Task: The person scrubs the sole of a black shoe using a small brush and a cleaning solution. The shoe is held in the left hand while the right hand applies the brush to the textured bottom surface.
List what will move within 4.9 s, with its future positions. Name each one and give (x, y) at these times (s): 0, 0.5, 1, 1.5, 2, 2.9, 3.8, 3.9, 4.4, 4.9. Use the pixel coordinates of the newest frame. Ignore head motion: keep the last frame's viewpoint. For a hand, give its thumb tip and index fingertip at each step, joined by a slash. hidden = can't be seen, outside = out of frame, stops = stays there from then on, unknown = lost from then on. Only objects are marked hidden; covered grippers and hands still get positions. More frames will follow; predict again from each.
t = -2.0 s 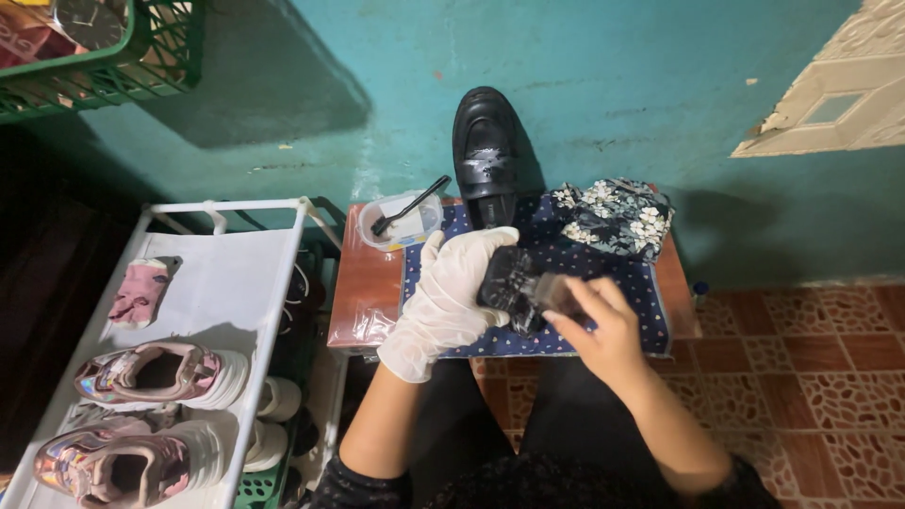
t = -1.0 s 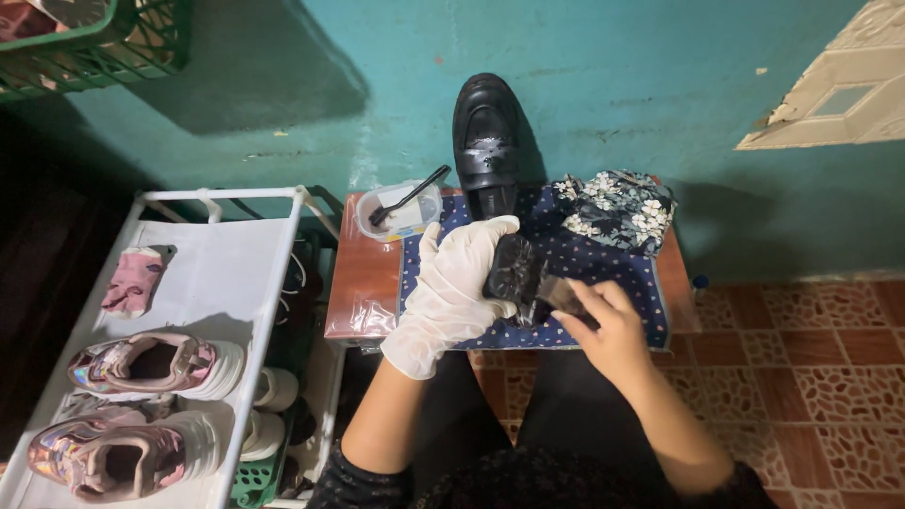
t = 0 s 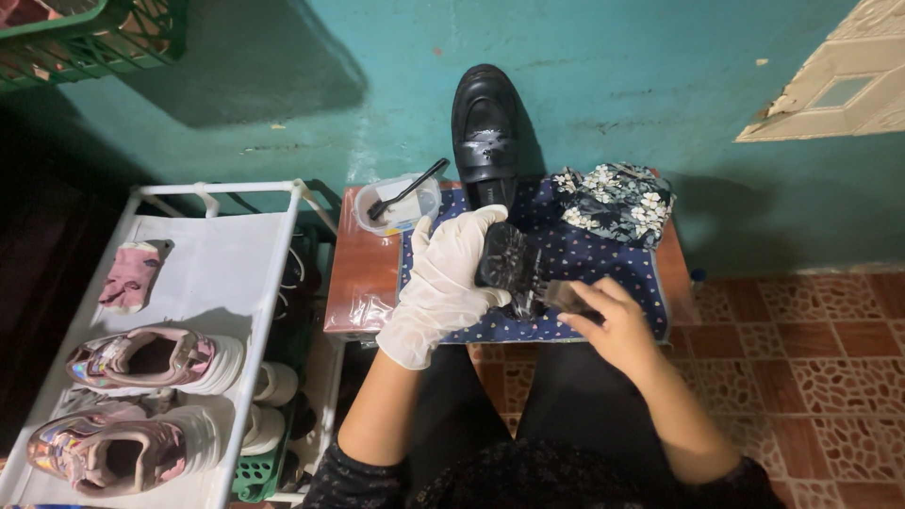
wooden scrub brush: (564, 297) (568, 291) (565, 288) (556, 299) (558, 298) (555, 297) (552, 309) (550, 311) (552, 316) (570, 297)
right hand: (566, 318)/(571, 287) (572, 311)/(576, 281) (567, 307)/(574, 278) (556, 317)/(561, 285) (556, 319)/(563, 286) (554, 317)/(563, 284) (563, 323)/(558, 294) (566, 325)/(558, 297) (569, 331)/(558, 304) (577, 315)/(577, 283)

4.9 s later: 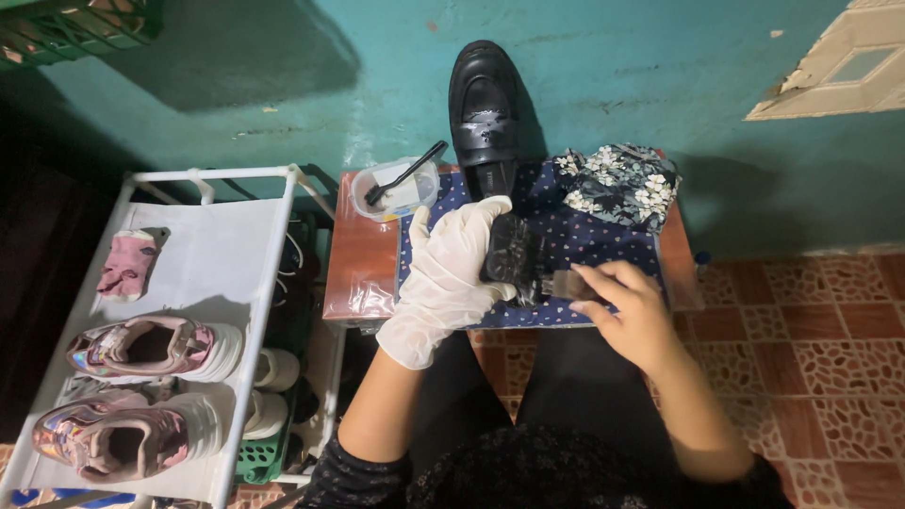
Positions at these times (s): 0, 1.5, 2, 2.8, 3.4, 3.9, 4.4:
right hand: (577, 303)/(577, 270) (588, 301)/(590, 265) (568, 292)/(574, 258) (571, 291)/(578, 257) (569, 293)/(576, 259) (563, 291)/(573, 259) (561, 294)/(570, 262)

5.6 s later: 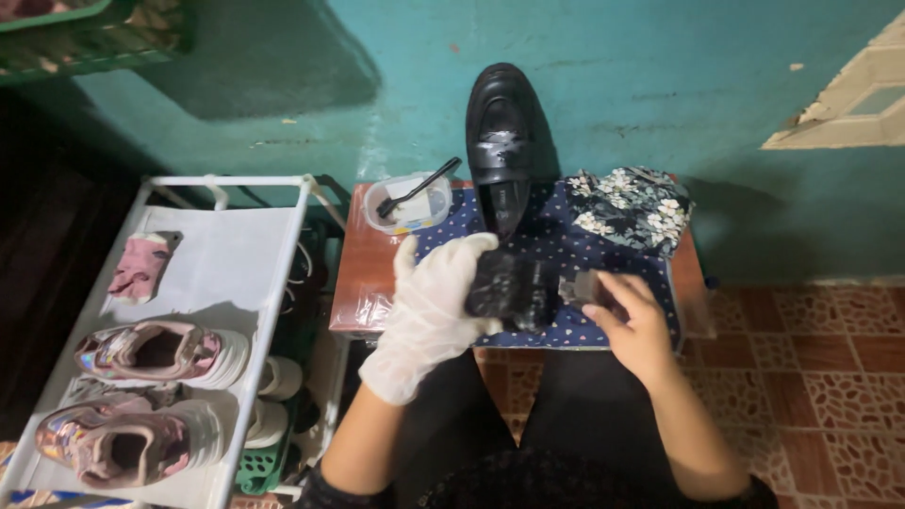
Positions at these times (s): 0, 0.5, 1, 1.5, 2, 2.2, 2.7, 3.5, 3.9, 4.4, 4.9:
black shoe with treaded sole: (509, 290) (494, 308) (498, 312) (504, 312) (500, 315) (504, 313) (497, 315) (512, 339) (519, 350) (517, 345) (524, 326)
wooden scrub brush: (583, 288) (536, 291) (525, 290) (538, 274) (528, 282) (540, 275) (530, 278) (527, 286) (545, 287) (548, 288) (560, 283)
left hand: (497, 336)/(492, 241) (478, 359)/(449, 285) (488, 355)/(465, 284) (489, 364)/(459, 286) (492, 361)/(465, 290) (494, 359)/(468, 290) (497, 363)/(464, 289) (504, 373)/(472, 303) (510, 391)/(477, 315) (509, 383)/(474, 308) (509, 372)/(487, 296)
right hand: (588, 308)/(601, 273) (550, 304)/(544, 271) (544, 304)/(536, 268) (550, 290)/(547, 253) (538, 286)/(529, 262) (555, 268)/(537, 258) (539, 273)/(526, 265) (538, 273)/(533, 265) (553, 284)/(551, 257) (547, 289)/(577, 263) (540, 292)/(571, 253)

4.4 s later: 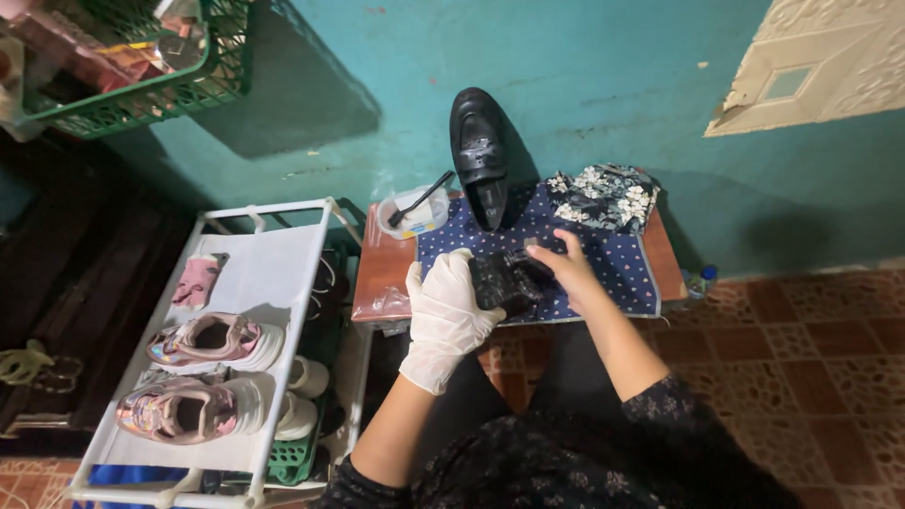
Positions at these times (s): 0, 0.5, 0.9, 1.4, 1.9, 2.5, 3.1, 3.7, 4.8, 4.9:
black shoe with treaded sole: (503, 283) (507, 267) (507, 263) (503, 264) (507, 263) (503, 257) (503, 259) (513, 262) (504, 256) (499, 259)
wooden scrub brush: (533, 250) (539, 239) (544, 242) (551, 244) (536, 232) (550, 255) (551, 268) (547, 259) (550, 254) (543, 253)
left hand: (500, 316)/(467, 256) (500, 308)/(475, 244) (501, 307)/(476, 240) (505, 306)/(475, 241) (510, 302)/(480, 239) (498, 276)/(487, 239) (502, 296)/(484, 238) (500, 305)/(505, 235) (497, 279)/(482, 239) (500, 283)/(473, 239)
right hand: (529, 247)/(557, 230) (522, 246)/(547, 216) (526, 249)/(552, 221) (533, 265)/(560, 222) (521, 252)/(551, 208) (543, 283)/(564, 236) (552, 308)/(561, 253) (552, 294)/(556, 252) (542, 265)/(567, 232) (537, 269)/(560, 229)

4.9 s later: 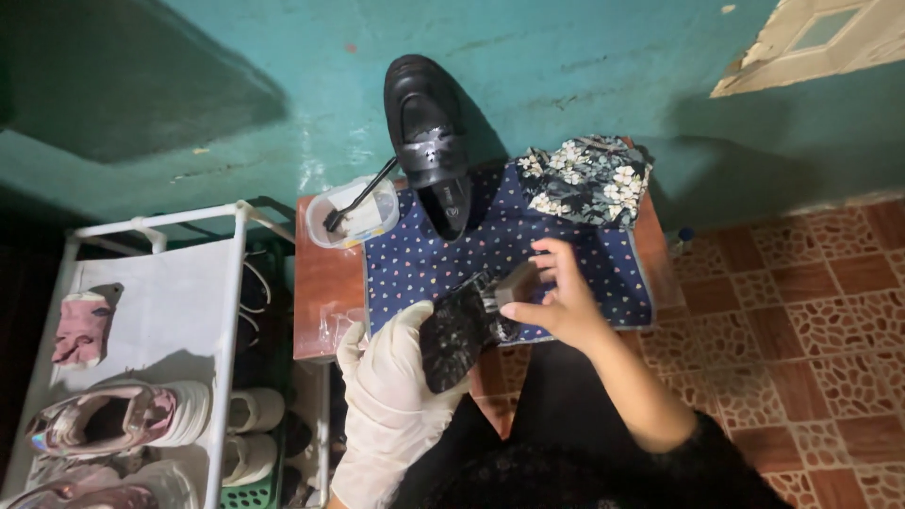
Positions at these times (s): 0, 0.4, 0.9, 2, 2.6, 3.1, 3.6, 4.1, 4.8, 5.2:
black shoe with treaded sole: (461, 331) (451, 334) (454, 343) (461, 342) (459, 342) (460, 345) (456, 349) (462, 352) (464, 345) (462, 337)
wooden scrub brush: (515, 284) (514, 283) (523, 281) (512, 286) (522, 293) (528, 283) (495, 290) (511, 282) (526, 307) (525, 314)
left hand: (465, 360)/(424, 309) (458, 376)/(411, 322) (460, 395)/(410, 339) (474, 385)/(417, 335) (471, 387)/(419, 337) (467, 399)/(415, 340) (470, 400)/(419, 340) (481, 393)/(423, 342) (484, 400)/(431, 339) (472, 383)/(423, 335)
right hand: (509, 311)/(534, 249) (496, 309)/(516, 248) (508, 306)/(530, 246) (498, 311)/(515, 250) (508, 327)/(524, 256) (514, 307)/(528, 247) (489, 326)/(511, 244) (496, 315)/(520, 244) (514, 343)/(529, 269) (519, 352)/(529, 274)

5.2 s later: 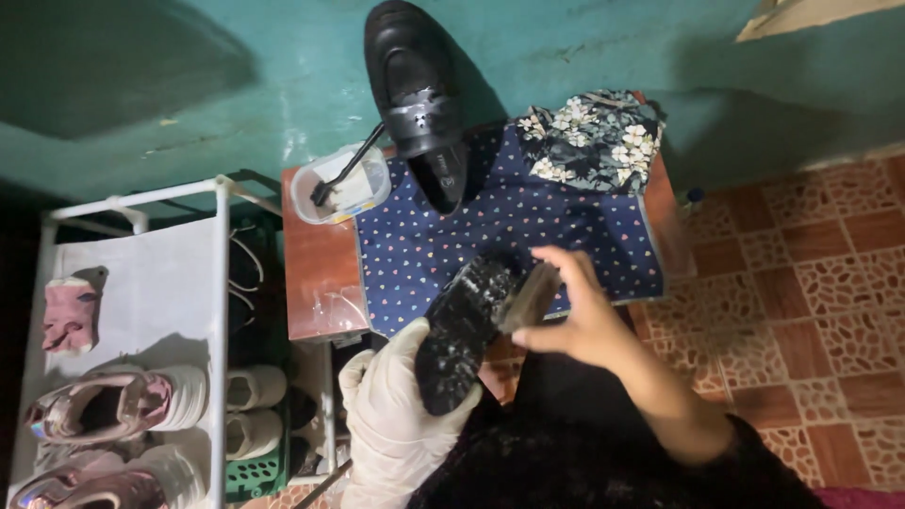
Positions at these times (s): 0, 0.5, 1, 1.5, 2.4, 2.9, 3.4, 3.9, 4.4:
wooden scrub brush: (529, 298) (547, 270) (524, 276) (525, 263) (516, 261) (549, 243) (531, 261) (522, 269) (519, 245)
left hand: (473, 376)/(420, 329) (464, 395)/(415, 344) (446, 383)/(409, 355) (445, 388)/(411, 358) (448, 397)/(406, 353) (448, 407)/(399, 347) (441, 408)/(394, 343) (437, 409)/(396, 346) (443, 410)/(401, 346)
right hand: (522, 338)/(533, 255) (529, 305)/(553, 233) (506, 316)/(532, 244) (505, 303)/(539, 226) (504, 304)/(526, 218) (526, 276)/(562, 204) (521, 301)/(531, 224) (517, 311)/(534, 229) (505, 284)/(535, 208)

